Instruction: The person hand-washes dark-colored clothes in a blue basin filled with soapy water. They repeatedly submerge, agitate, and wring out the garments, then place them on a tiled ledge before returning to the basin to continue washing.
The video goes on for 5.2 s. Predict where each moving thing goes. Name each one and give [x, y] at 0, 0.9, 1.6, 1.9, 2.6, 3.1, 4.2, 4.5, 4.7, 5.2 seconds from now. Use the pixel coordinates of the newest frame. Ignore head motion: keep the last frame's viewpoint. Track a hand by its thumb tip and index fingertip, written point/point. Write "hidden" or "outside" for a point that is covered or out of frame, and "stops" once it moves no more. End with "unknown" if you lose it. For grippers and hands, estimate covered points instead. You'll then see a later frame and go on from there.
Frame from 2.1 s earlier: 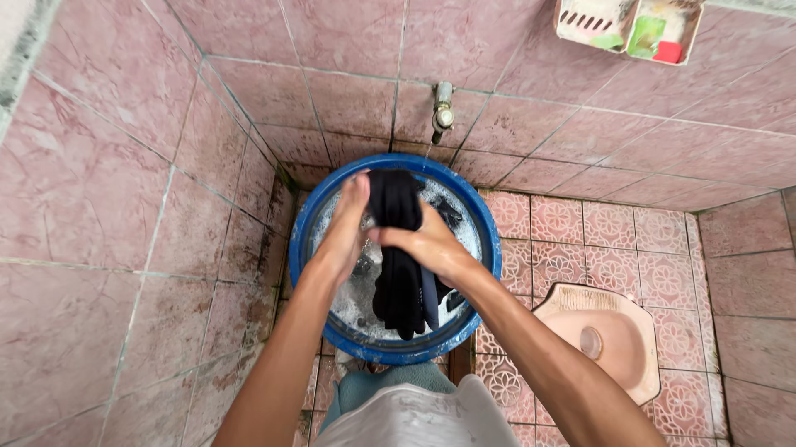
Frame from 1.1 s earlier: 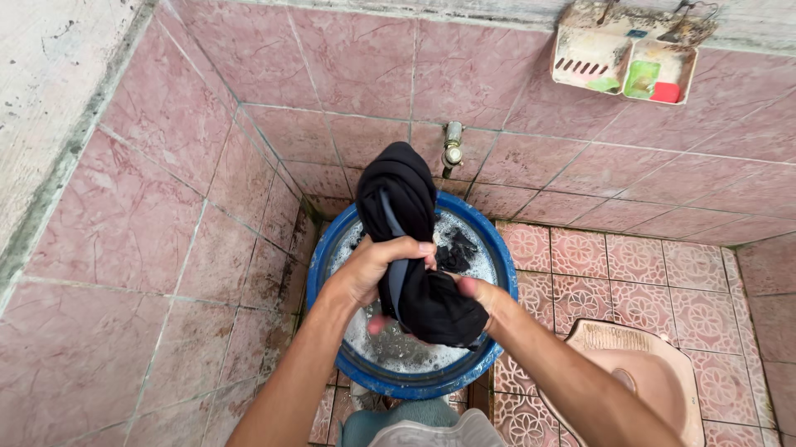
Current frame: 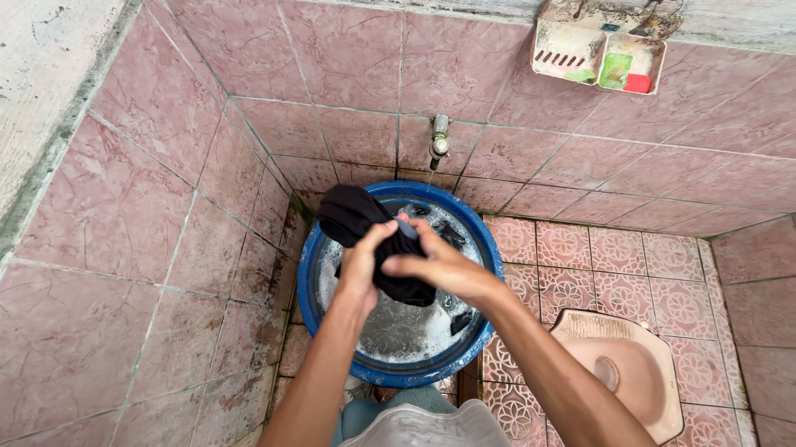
black garment with gray stripe: [379, 245] [409, 255] [401, 252] [389, 254] [474, 259] outside outside outside outside hidden
left hand: [391, 226]/[400, 222] [429, 271]/[421, 267] [427, 268]/[418, 260] [413, 267]/[406, 271] [483, 270]/[466, 263] outside outside outside outside [411, 267]/[423, 253]
right hand: [396, 264]/[399, 231] [391, 326]/[392, 316] [393, 332]/[393, 317] [388, 321]/[396, 305] [461, 326]/[490, 287] outside outside outside outside [635, 446]/[629, 423]

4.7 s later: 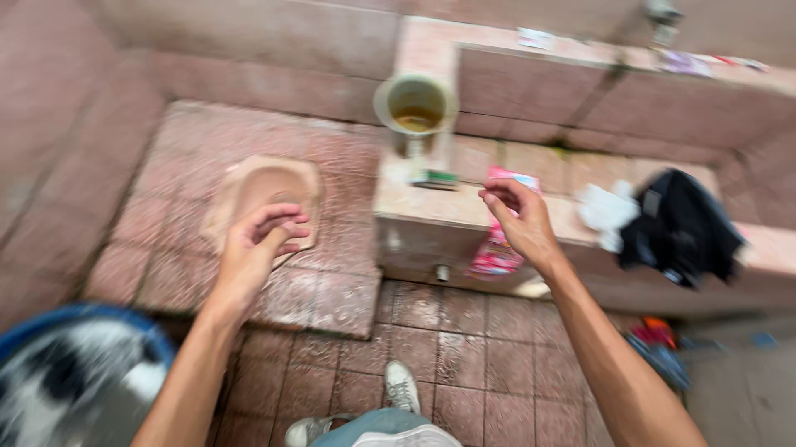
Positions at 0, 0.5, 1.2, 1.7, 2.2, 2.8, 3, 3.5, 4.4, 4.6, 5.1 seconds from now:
plain black garment: [57, 370] [57, 370] [57, 370] [9, 371] outside outside [6, 406] [28, 387] stops
pale garment with red patch: outside outside outside outside outside outside outside outside outside outside [103, 428]
left hand: [290, 224]/[299, 210] outside outside outside outside outside outside outside outside outside outside
right hand: [490, 197]/[486, 187] [150, 295]/[148, 286] [85, 397]/[88, 391] [66, 379]/[34, 370] outside/[16, 391] outside [1, 419]/[24, 411] outside outside outside [93, 430]/[97, 415]

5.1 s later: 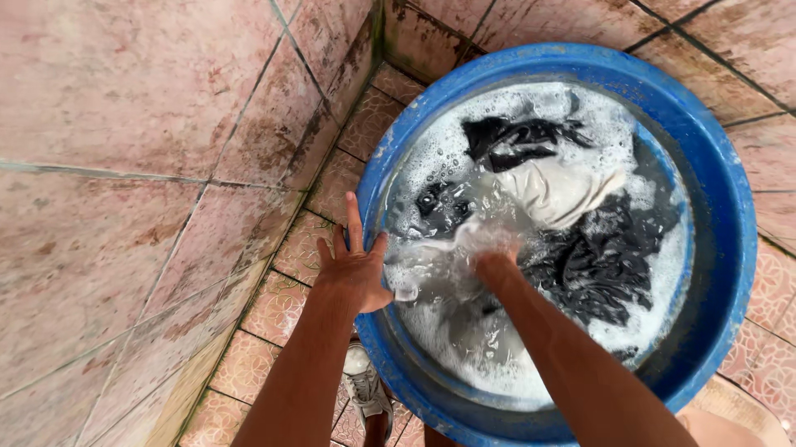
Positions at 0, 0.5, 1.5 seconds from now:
pale garment with red patch: [458, 248] [506, 229] [453, 238]
right hand: [466, 251]/[478, 249] [621, 226]/[579, 234] [493, 267]/[492, 252]

